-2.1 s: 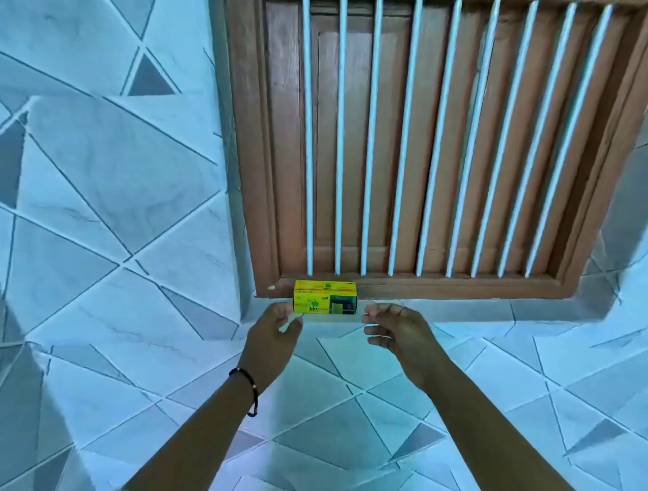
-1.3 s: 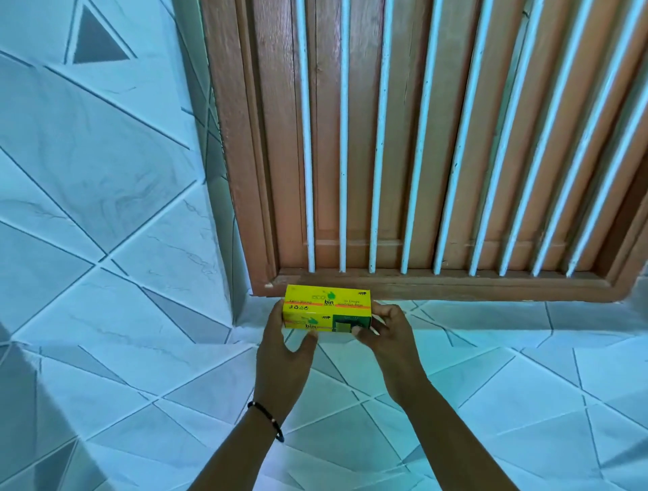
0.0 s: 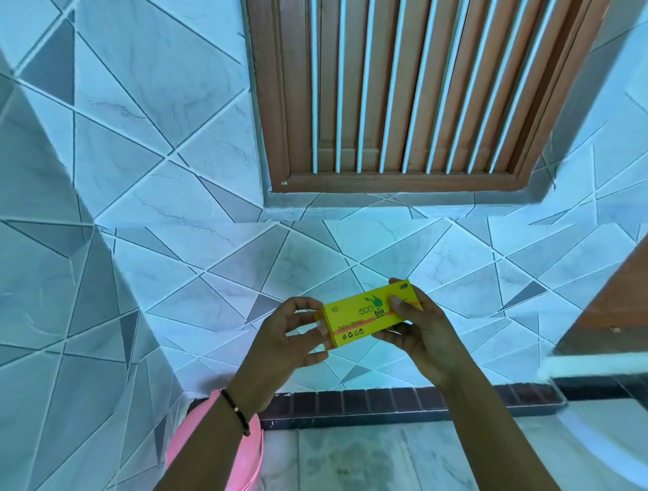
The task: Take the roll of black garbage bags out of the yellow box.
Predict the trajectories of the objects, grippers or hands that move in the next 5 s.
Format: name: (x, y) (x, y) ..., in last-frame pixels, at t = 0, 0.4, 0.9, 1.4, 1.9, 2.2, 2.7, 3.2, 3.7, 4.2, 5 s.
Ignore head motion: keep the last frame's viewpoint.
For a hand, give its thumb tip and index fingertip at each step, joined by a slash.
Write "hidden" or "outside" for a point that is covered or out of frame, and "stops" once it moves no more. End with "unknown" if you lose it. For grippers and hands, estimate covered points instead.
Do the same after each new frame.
yellow box: (370, 313) (381, 313) (381, 301) (382, 308) (387, 308) (384, 309) (385, 295) (374, 283) (375, 281) (381, 279) (382, 289)
left hand: (333, 327)/(326, 310) (338, 325)/(339, 306) (335, 312)/(338, 293) (361, 321)/(373, 289) (362, 327)/(379, 297) (359, 330)/(375, 296) (358, 312)/(369, 288) (320, 289)/(334, 273) (321, 286)/(334, 270) (346, 281)/(330, 279) (339, 310)/(336, 323)
right hand: (392, 304)/(382, 284) (398, 301)/(392, 278) (403, 300)/(390, 270) (403, 295)/(382, 276) (407, 294)/(389, 271) (405, 293)/(387, 269) (406, 276)/(387, 264) (396, 275)/(390, 266) (399, 273)/(396, 258) (404, 271)/(400, 268) (406, 276)/(402, 265)

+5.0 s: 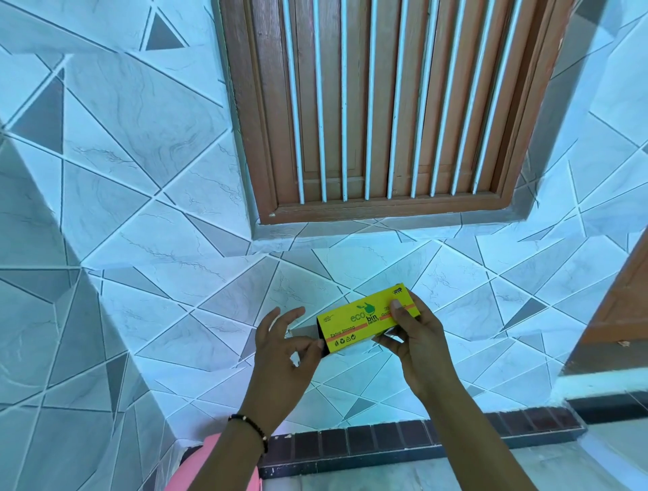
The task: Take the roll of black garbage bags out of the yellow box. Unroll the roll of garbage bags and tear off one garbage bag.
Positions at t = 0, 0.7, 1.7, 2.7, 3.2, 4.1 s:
yellow box: (367, 318) (356, 330) (353, 286) (337, 212) (324, 218) (324, 223)
roll of black garbage bags: hidden (304, 367) (301, 326) (278, 276) (282, 283) (333, 330)
left hand: (323, 343)/(322, 358) (329, 375)/(327, 356) (309, 347)/(300, 325) (267, 300)/(258, 278) (271, 305)/(261, 284) (339, 360)/(320, 321)
right hand: (391, 303)/(387, 292) (368, 308)/(379, 278) (373, 269)/(372, 244) (348, 218)/(359, 200) (333, 228)/(349, 215) (328, 335)/(324, 328)

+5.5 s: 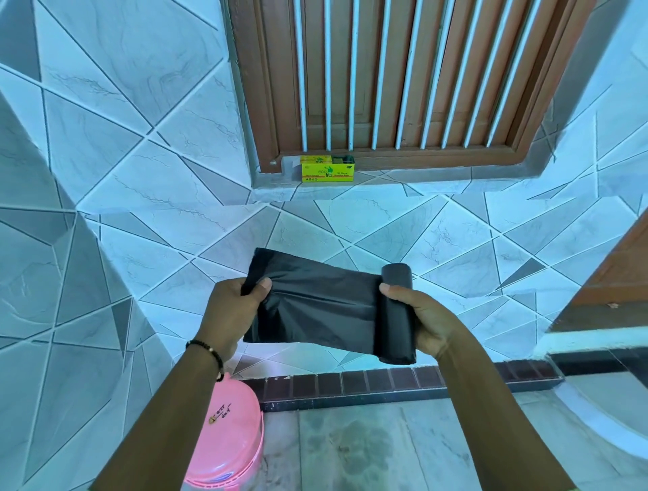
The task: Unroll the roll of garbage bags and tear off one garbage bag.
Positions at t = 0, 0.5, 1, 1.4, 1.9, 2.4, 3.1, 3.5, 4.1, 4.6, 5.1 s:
roll of black garbage bags: (397, 314) (372, 313) (392, 315) (418, 320) (388, 325) (399, 333) (407, 322) (393, 323) (418, 321) (401, 326) (400, 331)
single black garbage bag: (312, 302) (321, 363) (316, 335) (312, 331) (309, 384) (320, 345) (311, 344) (320, 375) (326, 333) (323, 387) (310, 396)
left hand: (270, 275)/(272, 292) (337, 271)/(338, 268) (326, 278)/(318, 290) (298, 285)/(285, 293) (343, 283)/(334, 301) (322, 286)/(314, 300) (309, 294)/(296, 310) (337, 277)/(331, 296) (321, 281)/(315, 297) (350, 286)/(348, 303) (342, 291)/(338, 310)
right hand: (375, 291)/(367, 291) (345, 298)/(334, 291) (377, 285)/(359, 292) (390, 293)/(380, 294) (364, 295)/(349, 299) (388, 303)/(365, 309) (385, 293)/(369, 301) (381, 284)/(353, 294) (401, 292)/(383, 298) (377, 290)/(355, 298) (379, 297)/(361, 309)

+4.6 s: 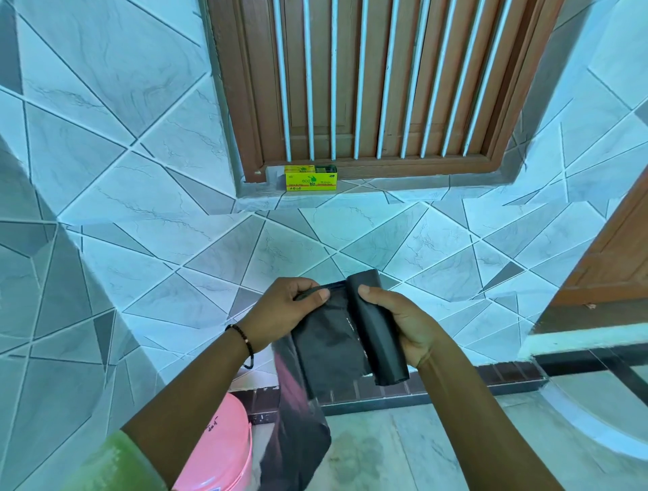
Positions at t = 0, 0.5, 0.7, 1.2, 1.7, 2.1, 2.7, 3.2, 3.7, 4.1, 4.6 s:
roll of black garbage bags: (378, 327) (377, 332) (372, 322) (369, 319) (363, 310) (361, 306) (350, 313) (356, 307) (365, 309) (369, 313) (369, 327)
single black garbage bag: (304, 390) (290, 400) (296, 396) (299, 392) (297, 371) (302, 387) (295, 405) (268, 390) (298, 369) (288, 381) (284, 366)
left hand: (329, 290)/(328, 307) (321, 295)/(318, 314) (338, 303)/(322, 324) (321, 308)/(328, 307) (327, 329)/(327, 322) (323, 310)/(326, 317) (332, 335)/(329, 329) (335, 311)/(319, 324) (331, 308)/(329, 310) (321, 315)/(324, 316) (330, 325)/(308, 331)
right hand: (354, 293)/(335, 302) (356, 299)/(340, 312) (346, 286)/(333, 298) (344, 304)/(332, 300) (338, 300)/(336, 293) (334, 294)/(338, 283) (320, 307)/(329, 289) (326, 302)/(329, 288) (338, 299)/(332, 294) (342, 303)/(337, 299) (340, 322)/(335, 319)

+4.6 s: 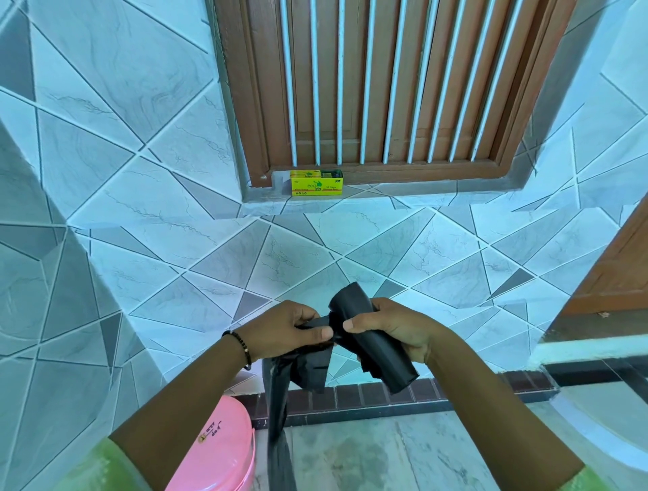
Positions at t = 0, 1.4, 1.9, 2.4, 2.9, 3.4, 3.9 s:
roll of black garbage bags: (374, 337) (379, 337) (385, 338) (381, 342) (364, 342) (363, 341) (339, 317)
single black garbage bag: (287, 375) (304, 379) (254, 414) (304, 372) (319, 404) (297, 411) (292, 424)
left hand: (334, 334)/(311, 340) (327, 322)/(325, 330) (311, 326)/(306, 331) (307, 307)/(321, 319) (316, 327)/(328, 337) (300, 336)/(311, 347) (331, 331)/(325, 363)
right hand: (343, 331)/(339, 328) (349, 333)/(345, 319) (355, 348)/(351, 327) (348, 317)/(327, 297) (354, 297)/(324, 306) (348, 296)/(336, 311) (341, 279)/(332, 266)

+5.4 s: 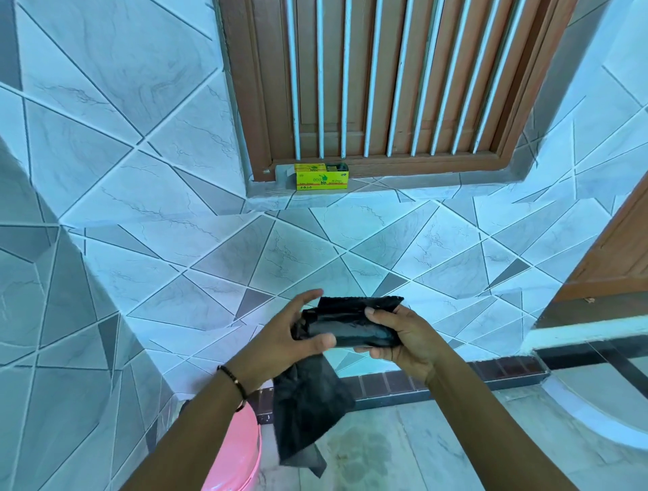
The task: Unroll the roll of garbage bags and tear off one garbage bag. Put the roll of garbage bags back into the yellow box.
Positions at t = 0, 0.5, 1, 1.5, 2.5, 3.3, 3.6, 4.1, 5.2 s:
yellow box: (322, 177) (322, 177) (322, 177) (322, 177) (285, 162) (254, 232) (264, 233) (273, 220) (296, 211)
roll of black garbage bags: (351, 323) (331, 303) (326, 271) (368, 200) (381, 180) (341, 252) (352, 222) (358, 228) (382, 219)
single black garbage bag: (307, 403) (305, 376) (284, 328) (286, 234) (309, 219) (315, 310) (311, 305) (329, 297) (325, 285)
left hand: (339, 335)/(331, 295) (304, 290)/(321, 303) (302, 262)/(302, 254) (312, 179)/(302, 188) (305, 173)/(298, 180) (271, 221)/(293, 232) (280, 224)/(311, 237) (292, 212)/(314, 225) (323, 211)/(319, 221)
right hand: (360, 311)/(356, 309) (341, 327)/(335, 291) (337, 274)/(337, 260) (375, 201)/(376, 194) (391, 184)/(392, 179) (343, 264)/(345, 246) (353, 236)/(362, 215) (359, 243)/(363, 223) (388, 220)/(392, 206)

